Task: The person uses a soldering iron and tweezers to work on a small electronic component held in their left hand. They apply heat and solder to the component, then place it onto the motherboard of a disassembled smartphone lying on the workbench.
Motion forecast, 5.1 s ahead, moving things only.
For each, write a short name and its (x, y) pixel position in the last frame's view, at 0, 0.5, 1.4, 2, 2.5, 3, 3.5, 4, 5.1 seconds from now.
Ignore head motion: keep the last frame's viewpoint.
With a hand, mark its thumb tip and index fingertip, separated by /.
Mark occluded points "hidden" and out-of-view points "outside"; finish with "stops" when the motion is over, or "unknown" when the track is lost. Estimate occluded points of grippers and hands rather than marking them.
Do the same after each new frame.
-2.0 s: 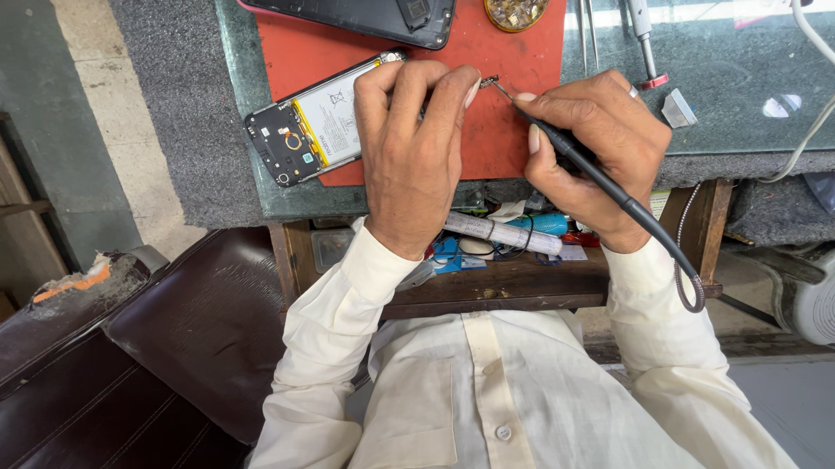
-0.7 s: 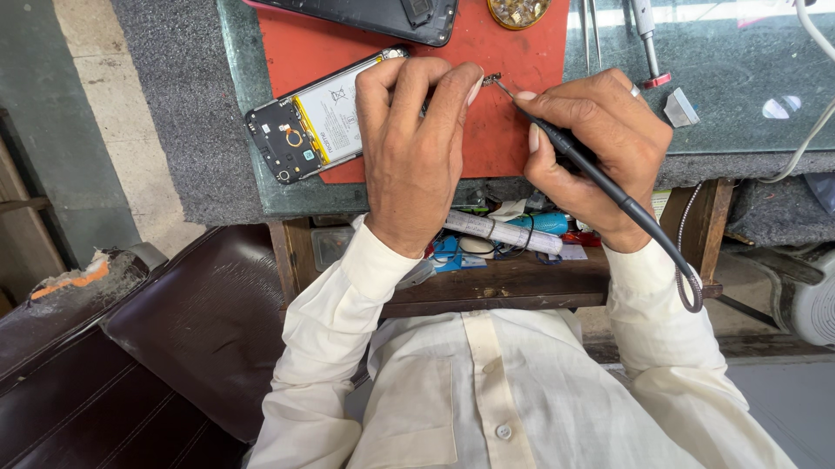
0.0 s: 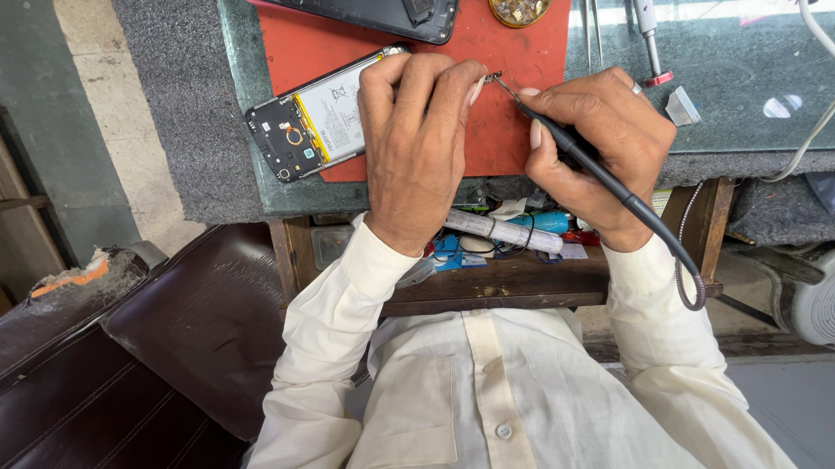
black soldering iron: (590, 164) (587, 168) (595, 169) (590, 172) (594, 164) (595, 156) (593, 156) (620, 121) (622, 95)
small phone circuit board: (491, 78) (490, 79) (492, 95) (494, 92) (490, 88) (486, 82) (484, 80) (481, 83) (499, 98)
left hand: (476, 92)/(476, 68) (476, 93)/(476, 69) (479, 105)/(478, 87) (481, 104)/(481, 82) (470, 102)/(480, 77) (461, 101)/(477, 73) (458, 98)/(474, 69) (463, 95)/(469, 72) (484, 110)/(485, 88)
right hand: (538, 125)/(535, 103) (534, 127)/(534, 106) (553, 131)/(551, 114) (540, 136)/(536, 116) (542, 132)/(532, 108) (540, 122)/(532, 100) (535, 122)/(528, 99) (568, 70)/(573, 52) (580, 46)/(577, 23)

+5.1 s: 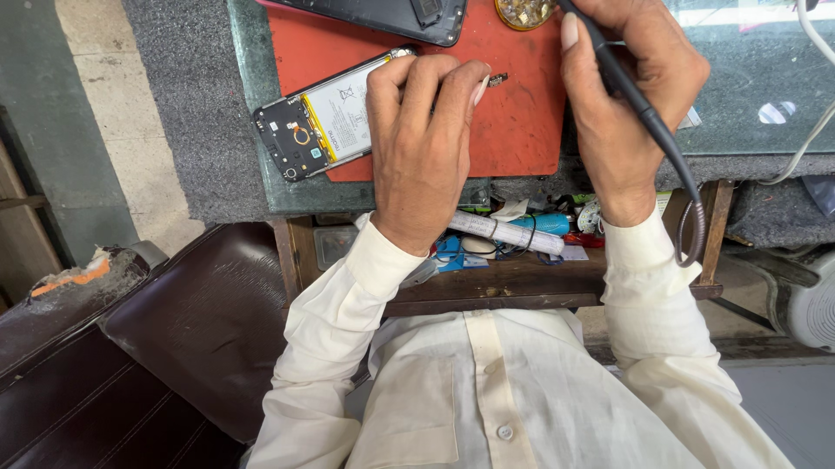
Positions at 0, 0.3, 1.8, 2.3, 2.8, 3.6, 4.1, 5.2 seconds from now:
black soldering iron: (618, 77) (615, 76) (637, 78) (603, 90) (601, 88) (602, 90) (605, 91) (603, 98)
small phone circuit board: (494, 79) (494, 79) (453, 37) (451, 28) (449, 26) (451, 30) (450, 32) (455, 38)
left hand: (479, 92)/(479, 69) (477, 90)/(477, 66) (436, 52)/(429, 24) (432, 39)/(429, 18) (432, 38)/(429, 16) (433, 42)/(430, 21) (434, 41)/(430, 17) (444, 49)/(438, 21)
right hand: (577, 26)/(574, 1) (571, 20)/(574, 3) (562, 52)/(566, 38) (529, 65)/(524, 45) (523, 64)/(517, 44) (528, 63)/(524, 44) (530, 65)/(529, 50) (529, 71)/(528, 56)

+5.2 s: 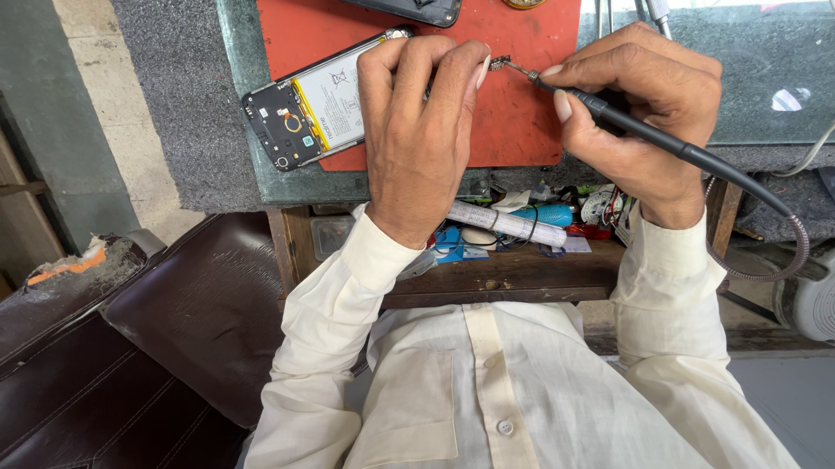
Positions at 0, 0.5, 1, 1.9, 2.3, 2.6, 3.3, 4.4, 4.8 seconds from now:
black soldering iron: (630, 124) (640, 126) (648, 128) (628, 134) (631, 135) (642, 122) (632, 139) (676, 127) (632, 168)
small phone circuit board: (496, 64) (498, 68) (499, 68) (504, 67) (501, 66) (505, 70) (511, 73) (506, 68) (500, 71)
left hand: (484, 72)/(481, 49) (484, 77)/(482, 55) (486, 77)/(485, 55) (490, 80)/(487, 59) (489, 77)/(486, 58) (490, 82)/(487, 63) (498, 87)/(492, 72) (494, 80)/(490, 58) (489, 83)/(483, 61)
right hand: (562, 95)/(562, 81) (570, 96)/(571, 83) (578, 98)/(578, 83) (563, 107)/(562, 94) (566, 107)/(566, 94) (585, 77)/(589, 71) (586, 99)/(586, 92) (635, 65)/(624, 86) (592, 116)/(603, 109)

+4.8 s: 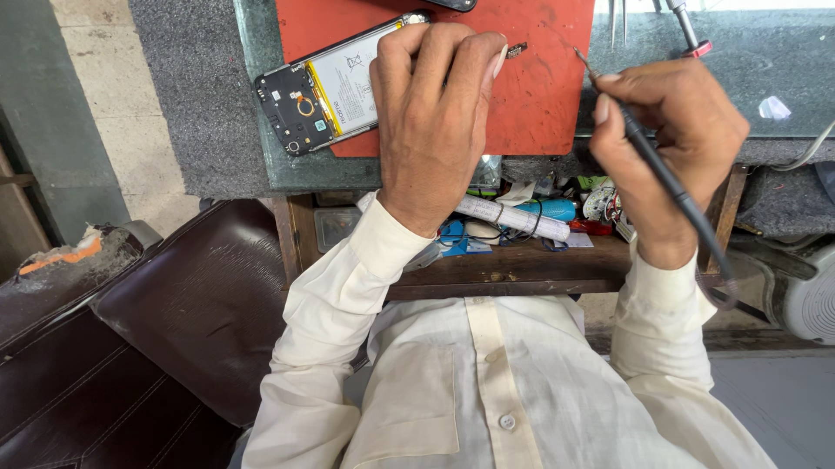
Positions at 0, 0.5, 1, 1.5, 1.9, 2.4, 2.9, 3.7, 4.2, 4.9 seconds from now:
black soldering iron: (647, 151) (613, 199) (662, 75) (656, 61) (637, 120) (627, 120) (636, 113) (646, 112) (638, 115) (634, 121)
left hand: (502, 63)/(498, 40) (503, 63)/(499, 39) (504, 59)/(500, 35) (502, 60)/(499, 32) (500, 61)/(498, 36) (500, 62)/(499, 36) (485, 66)/(500, 34) (488, 65)/(502, 34) unknown
right hand: (605, 100)/(618, 91) (569, 152)/(568, 140) (621, 29)/(624, 2) (619, 20)/(617, 11) (592, 79)/(599, 61) (579, 94)/(581, 78) (578, 82)/(578, 67) (585, 79)/(588, 69) (581, 84)/(583, 71) (584, 96)/(584, 79)

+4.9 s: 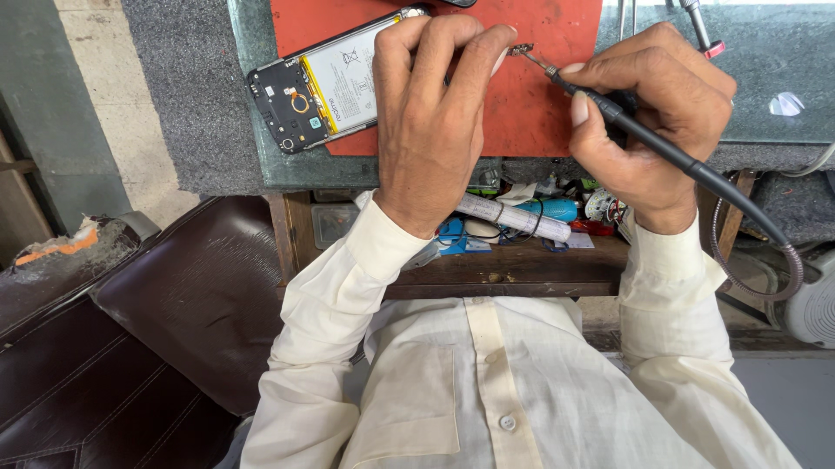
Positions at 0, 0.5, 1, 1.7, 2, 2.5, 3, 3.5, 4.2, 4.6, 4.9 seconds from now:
black soldering iron: (635, 129) (630, 129) (623, 136) (655, 128) (634, 134) (567, 191) (618, 204) (714, 192) (730, 10) (723, 77) (659, 125)
small phone circuit board: (517, 50) (517, 49) (517, 49) (519, 47) (516, 41) (511, 55) (512, 69) (527, 59) (514, 54) stops
right hand: (585, 100)/(585, 84) (582, 99)/(581, 82) (575, 106)/(570, 92) (592, 90)/(594, 77) (592, 95)/(595, 97) (548, 147)/(540, 134) (592, 146)/(596, 149) (676, 105)/(666, 115) (624, 12)/(657, 3) (643, 52)/(641, 43) (591, 89)/(601, 79)

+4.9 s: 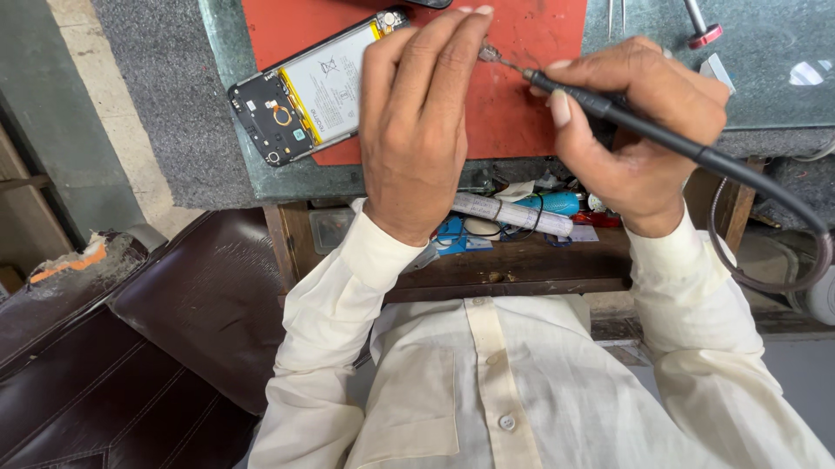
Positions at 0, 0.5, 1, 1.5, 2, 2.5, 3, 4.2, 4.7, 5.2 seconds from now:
black soldering iron: (633, 122) (615, 131) (597, 128) (575, 123) (570, 124) (576, 126) (568, 127) (563, 133) stops
small phone circuit board: (488, 53) (487, 52) (484, 55) (475, 61) stops
left hand: (461, 68)/(474, 19) (467, 57)/(475, 29) (467, 58)/(471, 38) (461, 66)/(464, 45) (460, 67)/(459, 51) stops
right hand: (565, 89)/(573, 79) (558, 99)/(554, 81) (548, 100)/(539, 83) (533, 96)/(524, 84) (528, 99)/(519, 87) (533, 99)/(522, 88) (530, 103)/(515, 92) (526, 107)/(511, 99) stops

